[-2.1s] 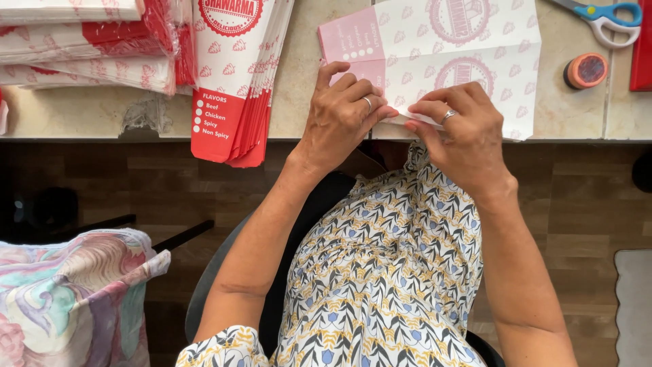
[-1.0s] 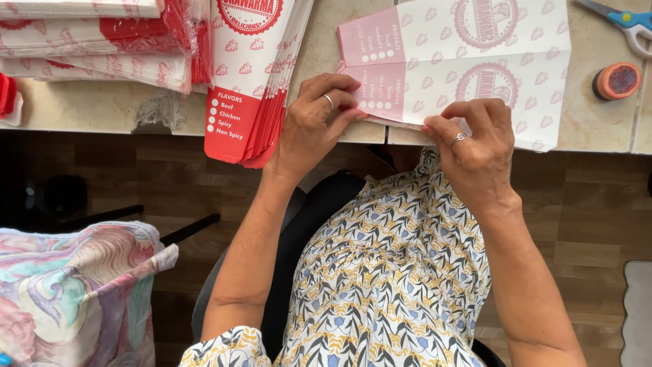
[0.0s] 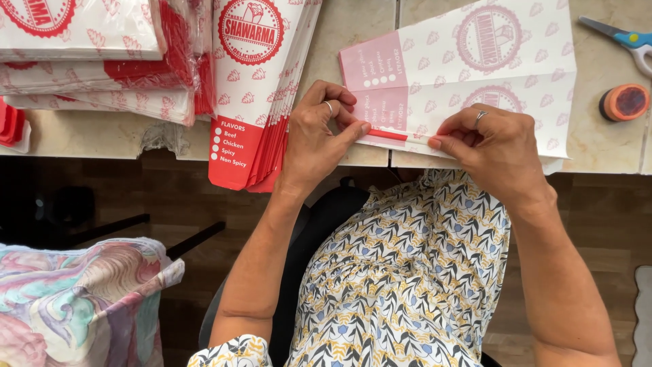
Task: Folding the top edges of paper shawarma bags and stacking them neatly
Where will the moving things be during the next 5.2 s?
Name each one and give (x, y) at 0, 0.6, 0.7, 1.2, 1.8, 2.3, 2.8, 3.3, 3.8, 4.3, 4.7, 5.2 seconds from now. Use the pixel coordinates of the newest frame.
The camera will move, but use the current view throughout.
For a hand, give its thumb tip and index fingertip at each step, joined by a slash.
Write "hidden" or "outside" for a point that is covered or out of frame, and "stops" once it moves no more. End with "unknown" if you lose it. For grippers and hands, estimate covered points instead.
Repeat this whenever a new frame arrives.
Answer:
small round orange spool: (624, 102) (624, 102) (624, 102) (624, 102) (624, 102) (624, 102) (624, 102) (624, 102) (474, 151) (469, 159) (515, 158) (419, 137)
left hand: (366, 124)/(355, 126) (360, 119)/(388, 130) (378, 129)/(389, 132) (399, 166)/(410, 139) (420, 199)/(431, 140) (411, 204)/(450, 140) (411, 196)/(450, 139) (412, 196)/(449, 140) (410, 196)/(449, 141) (409, 192)/(449, 141) (410, 192)/(447, 141) (405, 159)/(398, 134)
right hand: (430, 140)/(441, 135) (429, 141)/(441, 134) (429, 141)/(440, 133) (462, 141)/(471, 139) (459, 144)/(484, 143) (490, 148)/(502, 141) (511, 152)/(529, 150) (576, 151)/(581, 135) (468, 150)/(480, 135) (461, 163)/(475, 149) (492, 159)/(509, 146) (405, 149)/(419, 125)

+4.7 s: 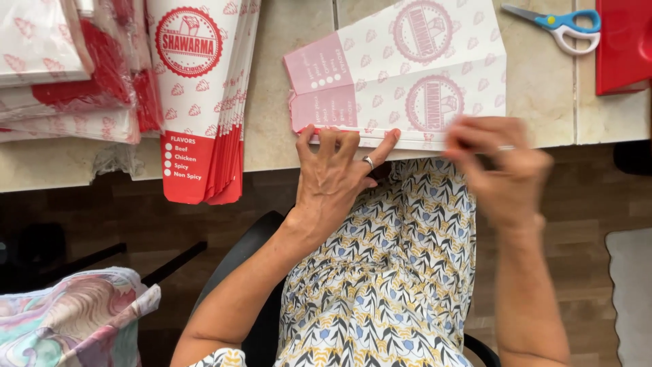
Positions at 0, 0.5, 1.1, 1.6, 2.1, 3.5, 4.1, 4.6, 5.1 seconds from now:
red and white paper shawarma bag: (405, 74) (402, 73) (398, 74) (396, 75) (397, 79) (399, 60) (397, 66) (397, 90) (405, 89)
small round orange spool: (461, 143) (368, 133) (346, 127) (343, 126) (337, 125) (263, 113) stops
left hand: (374, 187)/(397, 133) (362, 155)/(351, 131) (365, 157)/(354, 120) (360, 136)/(351, 118) (342, 135)/(343, 118) (396, 158)/(384, 119) (396, 153)/(381, 118) (392, 155)/(378, 121) (332, 105)/(331, 114)
right hand: (440, 146)/(452, 131) (358, 145)/(366, 121) (360, 152)/(383, 112) (395, 136)/(397, 135) (396, 137)/(397, 136) (400, 117)/(402, 115) outside (388, 114)/(388, 116) (387, 116)/(390, 118)

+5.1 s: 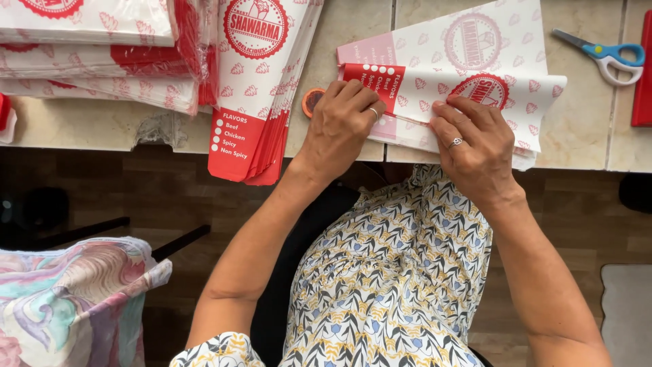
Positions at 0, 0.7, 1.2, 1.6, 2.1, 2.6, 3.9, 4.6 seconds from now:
small round orange spool: (313, 102) (313, 102) (313, 102) (313, 102) (313, 102) (316, 103) (531, 74) (577, 78)
left hand: (379, 103)/(377, 111) (378, 94)/(377, 106) (370, 99)/(374, 113) (377, 107)/(390, 112) (434, 170)/(442, 116) (434, 172)/(426, 123) (437, 168)/(443, 119) (436, 172)/(447, 120)
right hand: (432, 120)/(434, 122) (489, 139)/(490, 142) (491, 139)/(491, 142) (487, 150)/(489, 141) (466, 151)/(480, 138) (331, 108)/(321, 102) (518, 79)/(515, 66) (560, 82)/(565, 62)

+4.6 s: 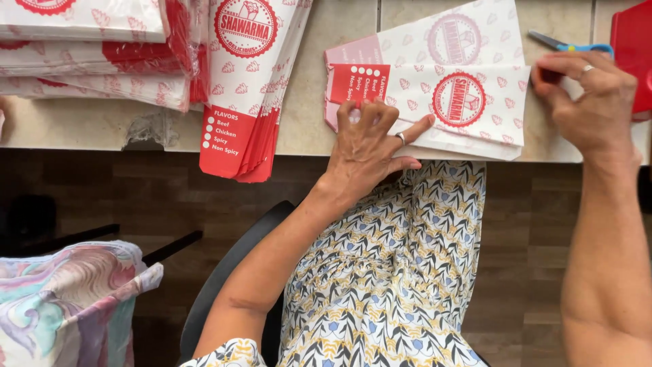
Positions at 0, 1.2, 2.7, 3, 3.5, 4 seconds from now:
red and white paper shawarma bag: (436, 98) (438, 98) (434, 95) (440, 96) (438, 97) (330, 58)
small round orange spool: (550, 74) (569, 91) (528, 74) (572, 98) stops
left hand: (421, 166)/(430, 115) (351, 100)/(382, 98) (374, 139)/(422, 116) (403, 124)/(411, 117) (393, 98)/(394, 121) (270, 101)/(283, 82)
right hand: (535, 79)/(539, 60) (492, 134)/(495, 131) (518, 77)/(523, 64) (564, 103)/(577, 87) (565, 102)/(582, 91) (565, 102)/(583, 90)

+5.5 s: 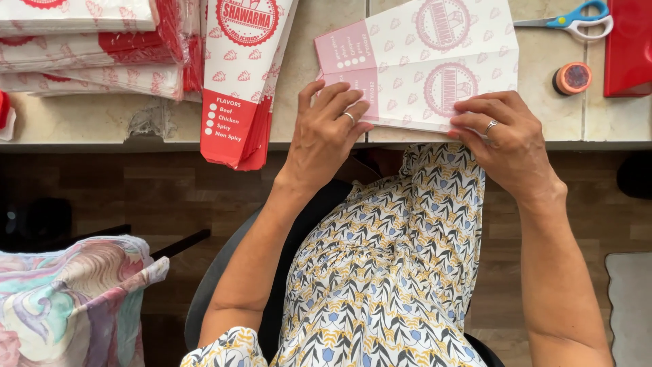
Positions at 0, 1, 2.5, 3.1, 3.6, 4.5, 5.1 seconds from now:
right hand: (448, 125)/(455, 117) (452, 121)/(455, 117) (443, 124)/(453, 118) (442, 126)/(454, 120) (445, 119)/(455, 117) (443, 117)/(456, 117) (380, 116)/(386, 115)

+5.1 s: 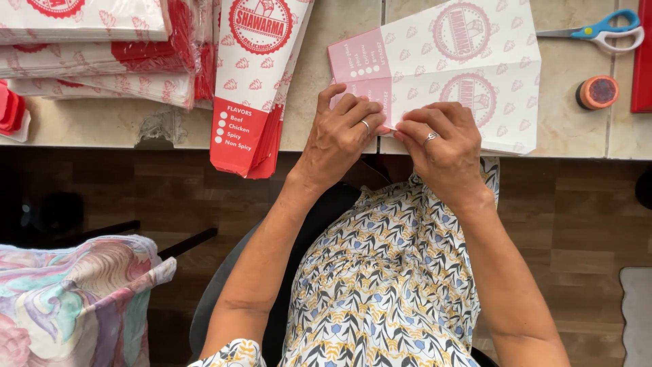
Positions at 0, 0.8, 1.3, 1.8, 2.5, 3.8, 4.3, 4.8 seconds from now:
left hand: (391, 124)/(380, 120) (358, 125)/(350, 121) (354, 115)/(341, 119) (353, 108)/(340, 115) (347, 104)/(345, 107) (401, 180)/(409, 124) (392, 190)/(414, 121) (390, 184)/(425, 124)
right hand: (395, 128)/(401, 128) (394, 127)/(400, 129) (399, 117)/(404, 124) (400, 119)/(407, 119) (401, 120)/(404, 115) (434, 129)/(444, 124) (463, 128)/(474, 125) (459, 131)/(471, 125)

